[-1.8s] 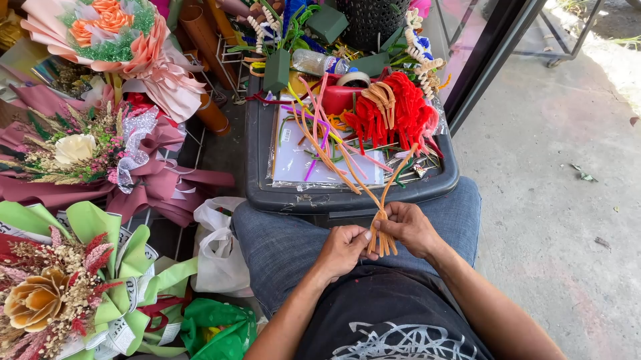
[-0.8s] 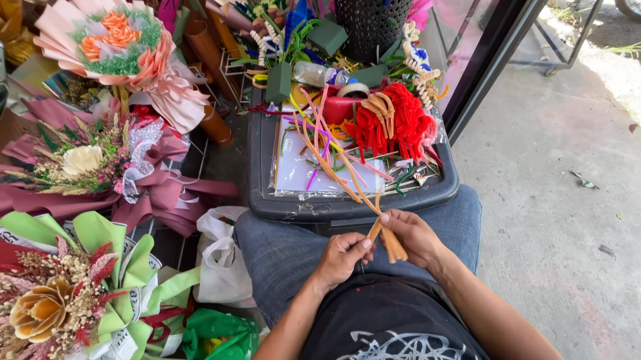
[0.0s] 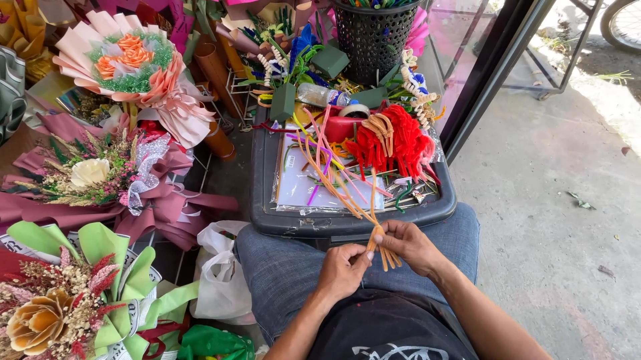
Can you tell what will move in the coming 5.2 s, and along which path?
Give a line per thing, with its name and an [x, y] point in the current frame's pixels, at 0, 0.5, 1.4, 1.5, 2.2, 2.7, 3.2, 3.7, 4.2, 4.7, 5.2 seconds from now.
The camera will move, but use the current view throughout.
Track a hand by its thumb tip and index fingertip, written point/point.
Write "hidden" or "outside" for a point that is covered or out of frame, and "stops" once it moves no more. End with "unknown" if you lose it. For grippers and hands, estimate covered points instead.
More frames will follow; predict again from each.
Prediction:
left hand: [372, 252]/[371, 264] [372, 249]/[373, 261] [370, 254]/[371, 257] [372, 254]/[374, 256] [374, 253]/[375, 254] [370, 252]/[372, 256] [369, 246]/[368, 250] [372, 249]/[375, 253] [378, 252]/[381, 254] [380, 256]/[379, 270] [382, 264]/[380, 275]
right hand: [374, 237]/[375, 241] [375, 230]/[376, 236] [370, 248]/[374, 242] [371, 250]/[374, 244] [378, 247]/[378, 253] [378, 250]/[377, 250] [385, 246]/[386, 250] [377, 246]/[377, 249] [376, 241]/[378, 244] [376, 235]/[378, 240] [372, 246]/[380, 256]

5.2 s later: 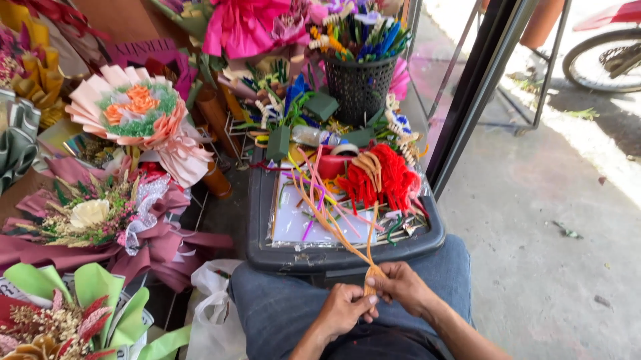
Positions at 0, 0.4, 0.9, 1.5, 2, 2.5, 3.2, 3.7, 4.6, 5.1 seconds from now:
left hand: [376, 297]/[375, 308] [372, 291]/[376, 309] [371, 294]/[375, 302] [365, 294]/[363, 306] [364, 287]/[367, 295] [371, 288]/[372, 297] [371, 290]/[371, 295] [374, 298]/[370, 312] [375, 304]/[373, 320] [372, 287]/[369, 305]
right hand: [366, 279]/[375, 289] [365, 283]/[371, 289] [362, 280]/[369, 288] [376, 276]/[377, 275] [376, 271]/[377, 274] [371, 281]/[376, 280] [369, 284]/[373, 280] [369, 268]/[375, 282] stops

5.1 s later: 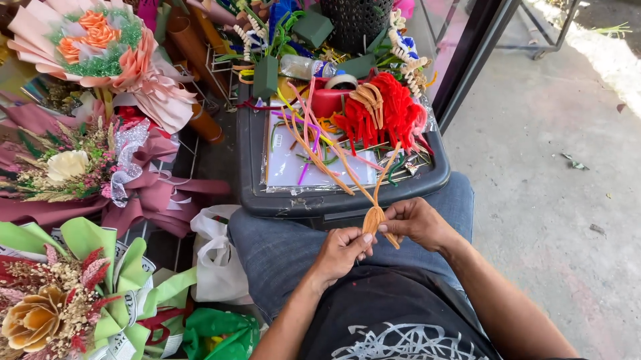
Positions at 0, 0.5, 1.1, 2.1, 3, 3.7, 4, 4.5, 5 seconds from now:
orange pipe cleaner bundle: [374, 216] [368, 213] [366, 214] [366, 216] [355, 210] [353, 198] stops
left hand: [373, 233]/[370, 250] [372, 230]/[375, 242] [366, 232]/[370, 240] [366, 233]/[371, 244] [365, 224]/[367, 237] [361, 211]/[367, 216] [360, 211]/[368, 207] stops
right hand: [376, 231]/[378, 228] [367, 227]/[373, 224] [369, 232]/[373, 226] [367, 231]/[369, 230] [360, 222]/[362, 214] [365, 218]/[366, 213] [361, 218]/[361, 214] [371, 214]/[367, 216] [369, 214]/[367, 219]

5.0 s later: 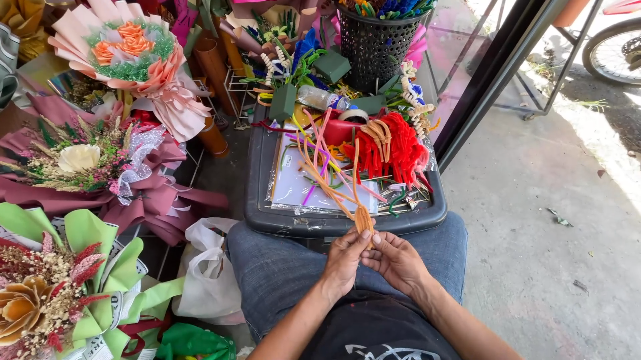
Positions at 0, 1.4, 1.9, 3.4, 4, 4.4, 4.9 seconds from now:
orange pipe cleaner bundle: [363, 219] [362, 231] [363, 237] [367, 228] [371, 239] [368, 234] [365, 232]
left hand: [370, 229]/[379, 232] [364, 229]/[371, 229] [361, 222]/[363, 235] [375, 238]/[381, 240] [378, 246]/[377, 255] [376, 238]/[376, 249] [373, 236]/[371, 250]
right hand: [374, 237]/[372, 242] [368, 255]/[369, 264] [372, 255]/[374, 268] [370, 251]/[372, 266] [379, 225]/[374, 222] [376, 232]/[370, 228] [375, 245]/[375, 239]

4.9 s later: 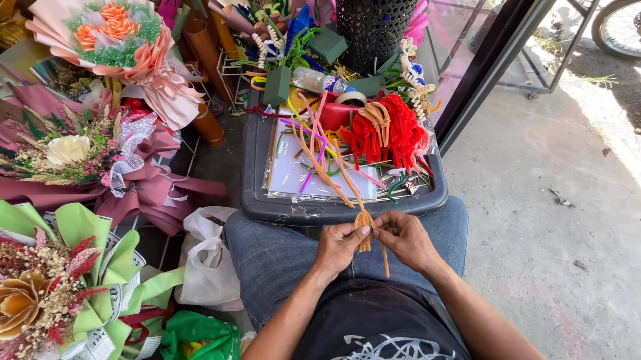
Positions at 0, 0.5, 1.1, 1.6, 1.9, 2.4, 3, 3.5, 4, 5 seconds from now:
orange pipe cleaner bundle: [364, 222] [357, 219] [356, 216] [358, 216] [352, 216] [352, 218] [360, 222] [358, 222] [360, 220] [364, 217]
left hand: [372, 226]/[370, 240] [368, 221]/[369, 231] [365, 216]/[369, 217] [370, 221]/[375, 223] [364, 219]/[366, 219] [363, 219]/[368, 224] [370, 222]/[361, 248] [363, 228]/[359, 230] [367, 227]/[363, 227] [368, 232]/[366, 231]
right hand: [373, 234]/[374, 228] [367, 237]/[369, 234] [358, 233]/[351, 236] [363, 237]/[361, 242] [356, 236]/[357, 250] [355, 239]/[357, 253] [366, 239]/[358, 251] [366, 234]/[360, 247] [362, 239]/[362, 241] [364, 233]/[365, 235]

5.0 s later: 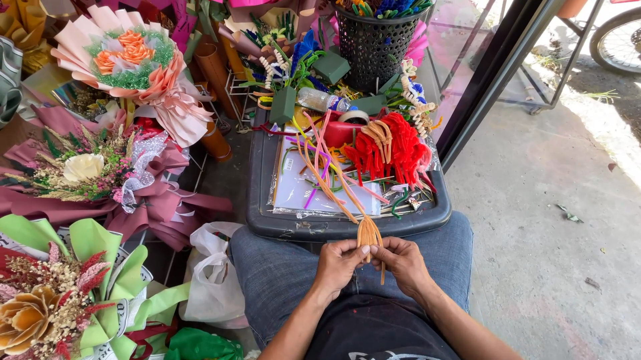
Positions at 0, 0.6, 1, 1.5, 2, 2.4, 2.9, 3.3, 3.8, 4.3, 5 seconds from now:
left hand: [372, 247]/[370, 245] [371, 245]/[368, 242] [372, 245]/[370, 245] [370, 244]/[369, 247] [366, 248]/[369, 254] [365, 249]/[366, 249] [369, 247]/[369, 248] [368, 247]/[369, 249] [361, 245]/[364, 248] [372, 259]/[373, 263] [367, 254]/[369, 263]
right hand: [368, 247]/[369, 249] [369, 248]/[372, 247] [369, 249]/[372, 246] [368, 251]/[372, 248] [370, 251]/[374, 248] [370, 250]/[374, 247] [368, 250]/[372, 247] [366, 251]/[369, 248] [379, 238]/[371, 237] [378, 231]/[370, 232] [376, 236]/[370, 233]

